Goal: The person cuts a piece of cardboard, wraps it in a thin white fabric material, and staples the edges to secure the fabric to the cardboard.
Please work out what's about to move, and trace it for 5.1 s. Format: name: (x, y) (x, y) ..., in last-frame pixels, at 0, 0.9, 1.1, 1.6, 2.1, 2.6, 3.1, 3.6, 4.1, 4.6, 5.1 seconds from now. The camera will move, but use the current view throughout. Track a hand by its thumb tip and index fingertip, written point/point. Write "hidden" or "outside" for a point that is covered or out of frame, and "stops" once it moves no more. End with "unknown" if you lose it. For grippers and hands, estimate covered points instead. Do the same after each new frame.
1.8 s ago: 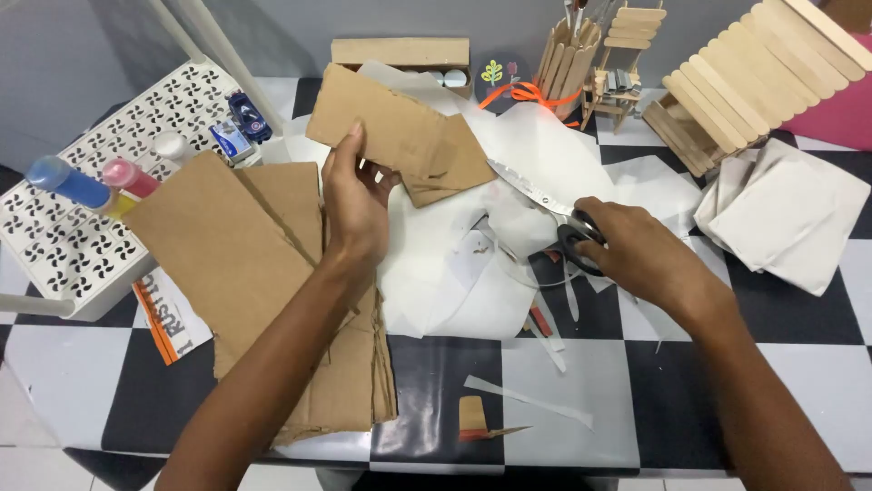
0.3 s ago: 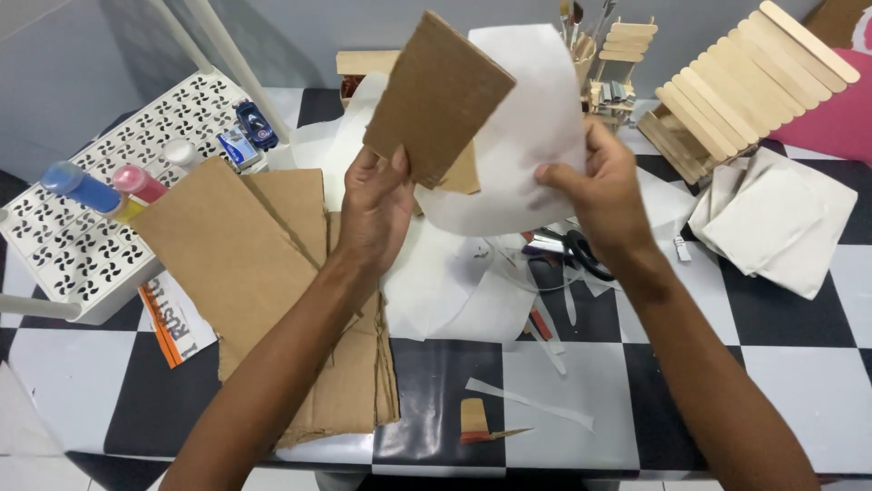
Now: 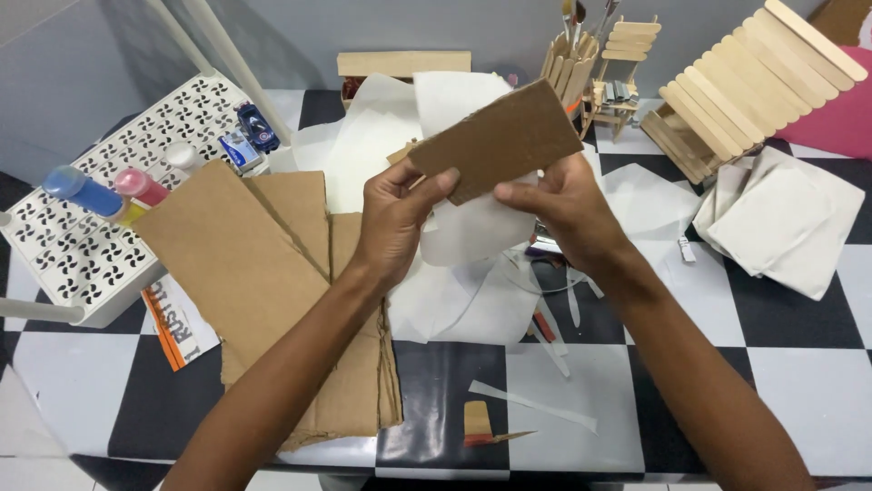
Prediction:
small brown cardboard rectangle: (496, 139) (508, 202) (508, 206) (509, 190) (507, 177) (503, 156) (505, 165) (510, 164) (512, 165) (518, 168) (521, 176)
small white fabric piece: (473, 184) (494, 189) (494, 193) (505, 182) (503, 177) (503, 164) (505, 169) (511, 169) (514, 170) (520, 175) (525, 179)
left hand: (456, 176)/(451, 150) (497, 181)/(493, 154) (498, 181)/(491, 153) (501, 166)/(496, 136) (501, 153)/(488, 129) (493, 133)/(487, 115) (492, 122)/(490, 112) (495, 124)/(496, 108) (492, 126)/(497, 86) (447, 81)/(504, 100) (507, 138)/(513, 129)
right hand: (491, 188)/(501, 129) (501, 209)/(509, 176) (503, 205)/(510, 182) (519, 173)/(524, 159) (523, 190)/(524, 162) (522, 189)/(527, 160) (534, 199)/(532, 171) (540, 191)/(540, 167) stops

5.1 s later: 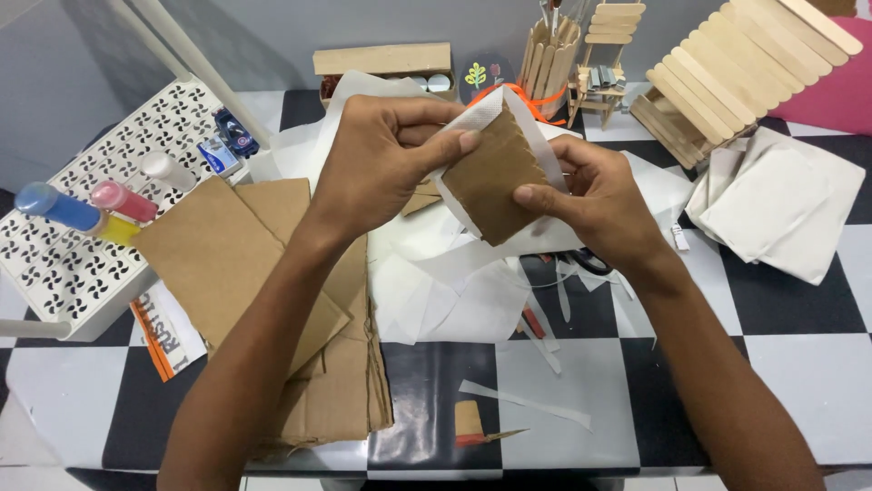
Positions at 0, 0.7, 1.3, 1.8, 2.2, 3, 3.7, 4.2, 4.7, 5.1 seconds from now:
small brown cardboard rectangle: (496, 175) (495, 122) (507, 112) (600, 99) (593, 149) (538, 149) (435, 197) stops
small white fabric piece: (501, 177) (512, 159) (541, 135) (591, 173) (591, 200) (575, 205) (593, 187) stops
large white fabric sheet: (402, 239) (402, 239) (402, 239) (402, 239) (402, 239) (381, 180) (363, 183) (364, 172) (367, 179) (367, 179)
left hand: (476, 137)/(484, 127) (434, 91)/(434, 110) (444, 99)/(443, 108) (410, 95)/(430, 88) (355, 115)/(340, 76) (347, 56)/(335, 71) (366, 127)/(361, 103) (347, 125)/(341, 97) (350, 131)/(343, 108) (360, 131)/(336, 142)
right hand: (518, 193)/(516, 167) (541, 168)/(540, 124) (557, 133)/(657, 40) (629, 121)/(656, 74) (632, 146)/(640, 150) (572, 151)/(578, 149) (467, 182)/(467, 178) (468, 183)/(473, 183) stops

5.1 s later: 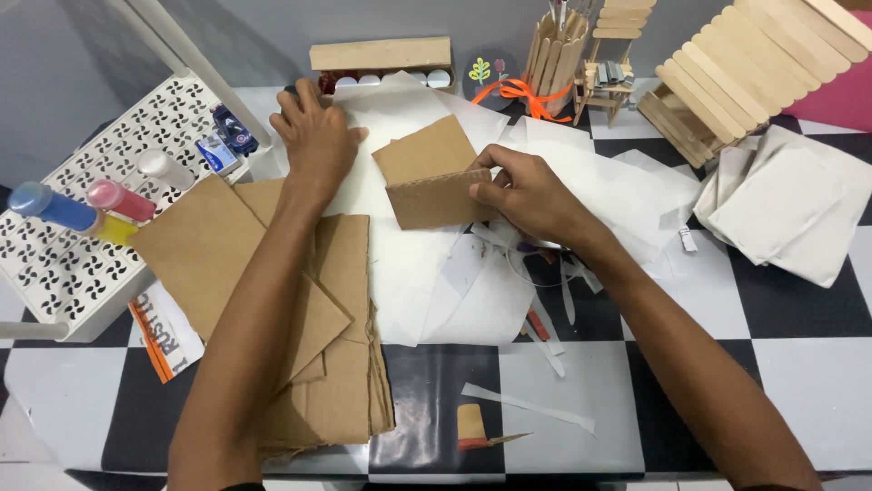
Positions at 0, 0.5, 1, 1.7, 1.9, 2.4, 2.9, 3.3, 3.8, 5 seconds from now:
small brown cardboard rectangle: (440, 199) (442, 197) (442, 167) (457, 160) (454, 187) (542, 75) (452, 102) (440, 114) (470, 142) (490, 154)
large white fabric sheet: (368, 180) (364, 178) (364, 153) (372, 105) (361, 73) (361, 135) (432, 138) (432, 150) (494, 173) (487, 207)
left hand: (362, 129)/(337, 140) (351, 117)/(342, 123) (337, 70)/(324, 81) (288, 36)/(273, 52) outside/(233, 3) outside (385, 50)/(392, 46) (426, 84)/(404, 62) (469, 121)/(451, 90) (480, 152)/(491, 118)
right hand: (475, 186)/(481, 186) (476, 183)/(483, 184) (480, 158)/(489, 159) (494, 145)/(508, 145) (482, 160)/(498, 164) (568, 114)/(574, 88) (491, 154)/(506, 140) (477, 166)/(500, 148) (501, 76)/(505, 73) (518, 64)/(533, 70)

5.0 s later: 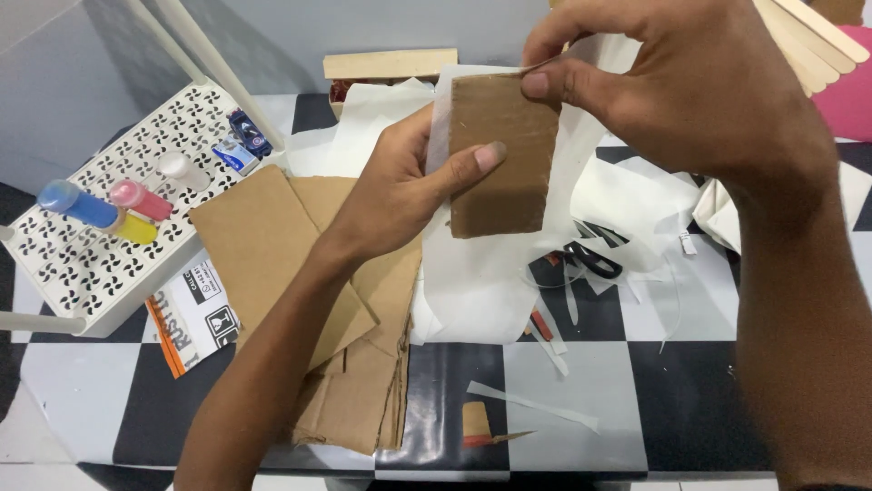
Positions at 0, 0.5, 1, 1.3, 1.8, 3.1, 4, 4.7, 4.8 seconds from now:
small brown cardboard rectangle: (501, 154) (487, 161) (496, 169) (499, 186) (492, 196) (487, 162) (498, 143) (522, 147) (523, 150)
large white fabric sheet: (497, 205) (485, 206) (493, 194) (496, 193) (492, 214) (510, 172) (539, 163) (534, 202) (535, 204)
left hand: (493, 151)/(502, 122) (479, 142)/(486, 118) (492, 161)/(493, 148) (492, 177)/(497, 163) (496, 191)/(492, 181) (494, 153)/(489, 125) (458, 199)/(390, 50) (455, 186)/(463, 178) (458, 188)/(462, 182)
right hand: (528, 72)/(541, 77) (513, 90)/(511, 76) (524, 69)/(557, 113) (537, 113)/(558, 116) (566, 146)/(588, 156) (552, 125)/(552, 127) (579, 110)/(587, 100) (602, 94)/(623, 92) (601, 102)/(618, 93)

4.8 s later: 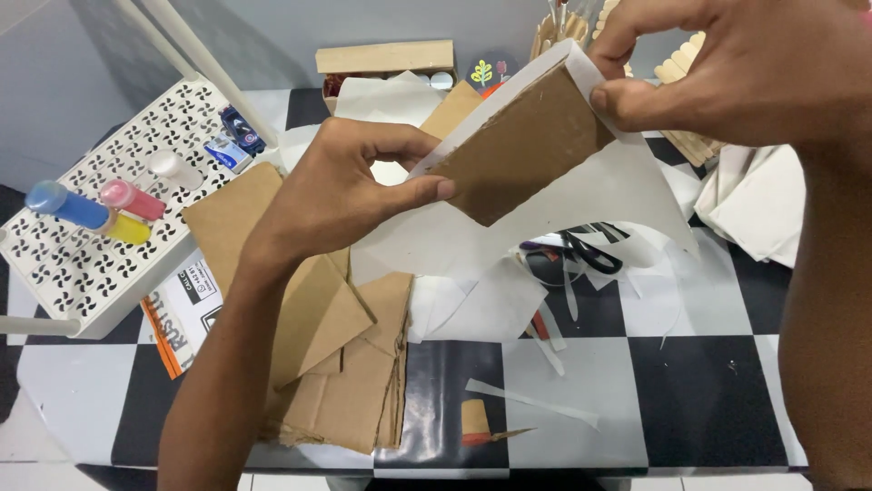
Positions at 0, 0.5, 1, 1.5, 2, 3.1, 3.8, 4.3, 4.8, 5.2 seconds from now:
small brown cardboard rectangle: (518, 145) (466, 133) (449, 137) (448, 144) (442, 129) (469, 145) (469, 151) (445, 132) (443, 134) (451, 129)
large white fabric sheet: (531, 200) (482, 158) (472, 98) (465, 116) (470, 91) (504, 112) (498, 120) (471, 108) (465, 109) (474, 107)
purple and chrome stapler: (541, 244) (541, 244) (541, 244) (541, 244) (541, 244) (541, 244) (541, 244) (541, 244) (544, 233) (534, 227)
left hand: (451, 185)/(456, 179) (414, 136)/(400, 35) (448, 174)/(385, 96) (456, 193)/(401, 122) (470, 204)/(396, 107) (496, 211)/(489, 211) (505, 209)/(486, 220) (477, 205)/(468, 177) (476, 188)/(452, 171) (482, 192)/(461, 172)
right hand: (598, 94)/(616, 84) (559, 109)/(579, 139) (472, 158)/(497, 179) (476, 199)/(485, 195) (515, 209)/(502, 214) (516, 208)/(508, 186) (513, 205)/(505, 186) (542, 198)/(526, 192) (549, 249)/(554, 219) (541, 241)/(543, 219)

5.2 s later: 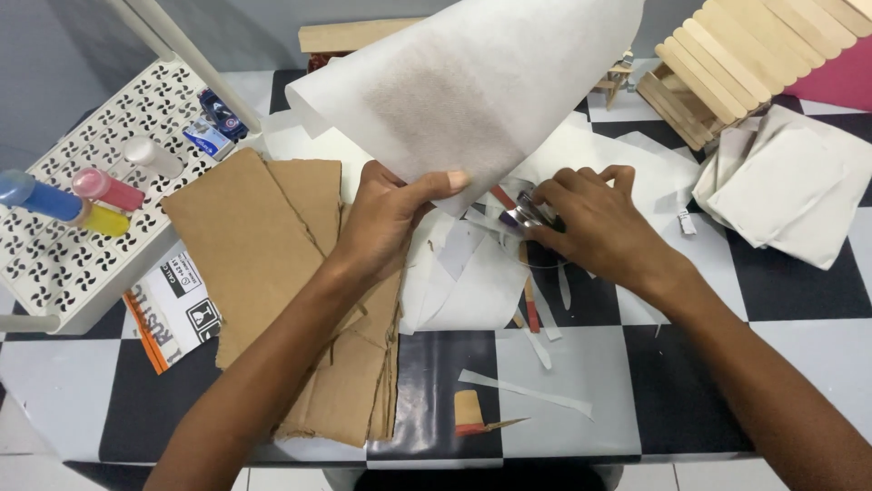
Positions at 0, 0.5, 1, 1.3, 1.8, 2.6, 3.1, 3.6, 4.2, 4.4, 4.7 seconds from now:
small brown cardboard rectangle: (439, 115) (439, 113) (446, 107) (429, 99) (469, 110) (485, 109) (488, 112) (464, 108) (457, 97) (464, 110) (491, 136)
large white fabric sheet: (463, 90) (467, 86) (469, 81) (452, 73) (486, 88) (503, 89) (515, 88) (483, 80) (475, 75) (488, 83) (520, 110)
purple and chrome stapler: (529, 215) (522, 217) (522, 214) (529, 197) (542, 218) (548, 221) (548, 223) (533, 205) (522, 231) stops
left hand: (473, 181)/(451, 160) (475, 177)/(443, 162) (482, 174)/(447, 161) (476, 164)/(461, 155) (491, 183)/(483, 182) (505, 173)/(492, 194) (519, 178)/(502, 191) (500, 165)/(474, 148) (494, 169)/(482, 153) (486, 168)/(485, 161) (490, 181)/(499, 179)
right hand: (537, 229)/(538, 206) (526, 231)/(545, 213) (530, 233)/(525, 193) (528, 220)/(523, 164) (531, 180)/(501, 196) (531, 190)/(515, 196) (532, 195)/(527, 206) (525, 212)/(521, 183) (502, 238)/(504, 203) (512, 197)/(504, 184) (513, 200)/(509, 178)

